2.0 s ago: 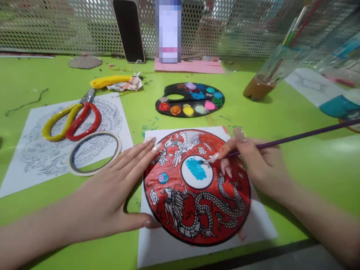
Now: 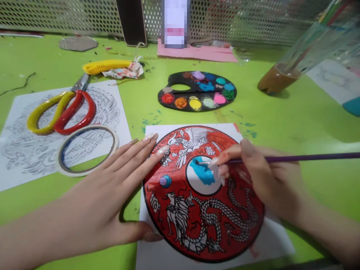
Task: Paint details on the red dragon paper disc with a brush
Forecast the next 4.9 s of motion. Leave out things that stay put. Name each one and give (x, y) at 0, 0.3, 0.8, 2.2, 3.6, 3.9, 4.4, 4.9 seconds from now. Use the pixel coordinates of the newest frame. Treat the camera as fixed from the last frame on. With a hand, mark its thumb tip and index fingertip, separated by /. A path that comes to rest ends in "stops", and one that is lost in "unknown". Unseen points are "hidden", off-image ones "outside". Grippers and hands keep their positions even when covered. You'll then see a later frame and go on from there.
purple-handled paintbrush: (286, 158) (282, 156) (279, 161) (277, 165) (327, 154) (348, 133) (308, 115) (312, 113)
left hand: (152, 225)/(163, 153) (154, 227)/(164, 154) (151, 226)/(163, 153) (152, 224)/(162, 152) (154, 229)/(164, 154) (156, 243)/(158, 150) (149, 258)/(155, 152) (150, 254)/(156, 152)
right hand: (234, 145)/(217, 169) (233, 141)/(219, 167) (232, 147)/(216, 172) (231, 153)/(212, 173) (275, 133)/(237, 158) (255, 128)/(241, 135) (267, 113)/(237, 130) (264, 103)/(232, 128)

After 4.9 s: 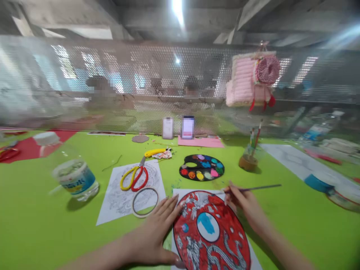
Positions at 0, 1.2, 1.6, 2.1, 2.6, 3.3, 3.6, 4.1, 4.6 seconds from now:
purple-handled paintbrush: (249, 189) (214, 148) (217, 147) (215, 149) (226, 143) (252, 160) (253, 177) (228, 151) (220, 153)
left hand: outside/(182, 205) (177, 261)/(182, 204) (177, 261)/(182, 204) (177, 261)/(182, 204) (178, 260)/(182, 204) (181, 254)/(183, 205) (179, 253)/(184, 204) stops
right hand: (227, 183)/(222, 193) (202, 153)/(203, 153) (205, 152)/(206, 153) (203, 153)/(204, 154) (211, 146)/(211, 148) (237, 153)/(235, 168) (239, 168)/(237, 184) (212, 150)/(211, 154) (208, 156)/(209, 157)

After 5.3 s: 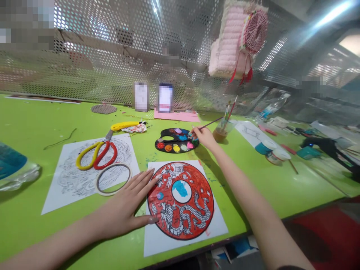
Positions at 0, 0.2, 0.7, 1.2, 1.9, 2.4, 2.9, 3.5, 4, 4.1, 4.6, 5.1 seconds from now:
purple-handled paintbrush: (204, 127) (201, 126) (208, 122) (222, 130) (205, 123) (196, 125) (199, 124) (202, 122) (208, 120) (212, 119) (221, 169) (209, 180)
right hand: (190, 128)/(190, 130) (187, 128)/(187, 130) (191, 122)/(189, 127) (217, 125)/(214, 137) (189, 123)/(189, 127) (183, 128)/(184, 130) (185, 128)/(186, 129) (187, 124)/(188, 126) (192, 119)/(192, 124) (195, 117)/(194, 125) (197, 173)/(194, 186) (193, 182)/(193, 192)

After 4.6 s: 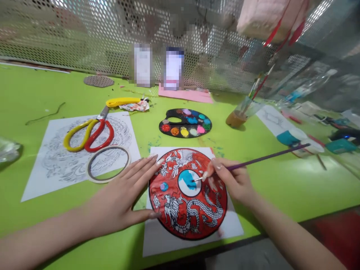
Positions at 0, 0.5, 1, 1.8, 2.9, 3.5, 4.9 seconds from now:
purple-handled paintbrush: (249, 163) (229, 176) (224, 176) (223, 171) (223, 170) (225, 170) (225, 167)
left hand: (155, 211)/(161, 164) (153, 206)/(162, 165) (153, 208)/(163, 165) (154, 208)/(162, 165) (157, 204)/(162, 164) stops
right hand: (213, 166)/(206, 181) (205, 176)/(204, 187) (203, 175)/(204, 188) (203, 170)/(200, 183) (202, 172)/(199, 186) (204, 169)/(201, 181) (209, 168)/(203, 179)

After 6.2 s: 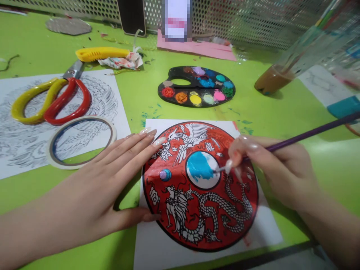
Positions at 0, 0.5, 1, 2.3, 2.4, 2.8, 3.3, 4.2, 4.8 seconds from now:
purple-handled paintbrush: (287, 143) (272, 145) (272, 147) (270, 146) (271, 150) (273, 145) (282, 144) (297, 121) (298, 132)
left hand: (152, 200)/(160, 144) (152, 208)/(160, 145) (152, 207)/(160, 146) (153, 207)/(160, 145) (153, 207)/(161, 146) (152, 209)/(161, 146) (156, 223)/(160, 144) (153, 219)/(156, 145) (148, 206)/(156, 147)
right hand: (240, 144)/(232, 168) (220, 153)/(217, 170) (221, 151)/(218, 171) (220, 152)/(215, 171) (219, 154)/(216, 174) (224, 151)/(216, 169) (236, 143)/(223, 154) (244, 133)/(230, 150) (236, 137)/(217, 155)

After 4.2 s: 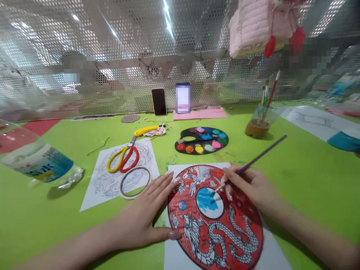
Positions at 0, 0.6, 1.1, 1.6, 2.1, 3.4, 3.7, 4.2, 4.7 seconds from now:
purple-handled paintbrush: (250, 164) (249, 170) (242, 172) (245, 173) (245, 176) stops
left hand: (177, 240)/(177, 182) (173, 233)/(177, 183) (175, 236)/(178, 183) (176, 232)/(179, 182) stops
right hand: (221, 172)/(225, 184) (217, 174)/(215, 188) (210, 182)/(217, 199) (209, 184)/(215, 199) (211, 185)/(215, 199) (209, 188)/(213, 201) (210, 184)/(214, 198) (209, 182)/(212, 195) (209, 192)/(213, 204)

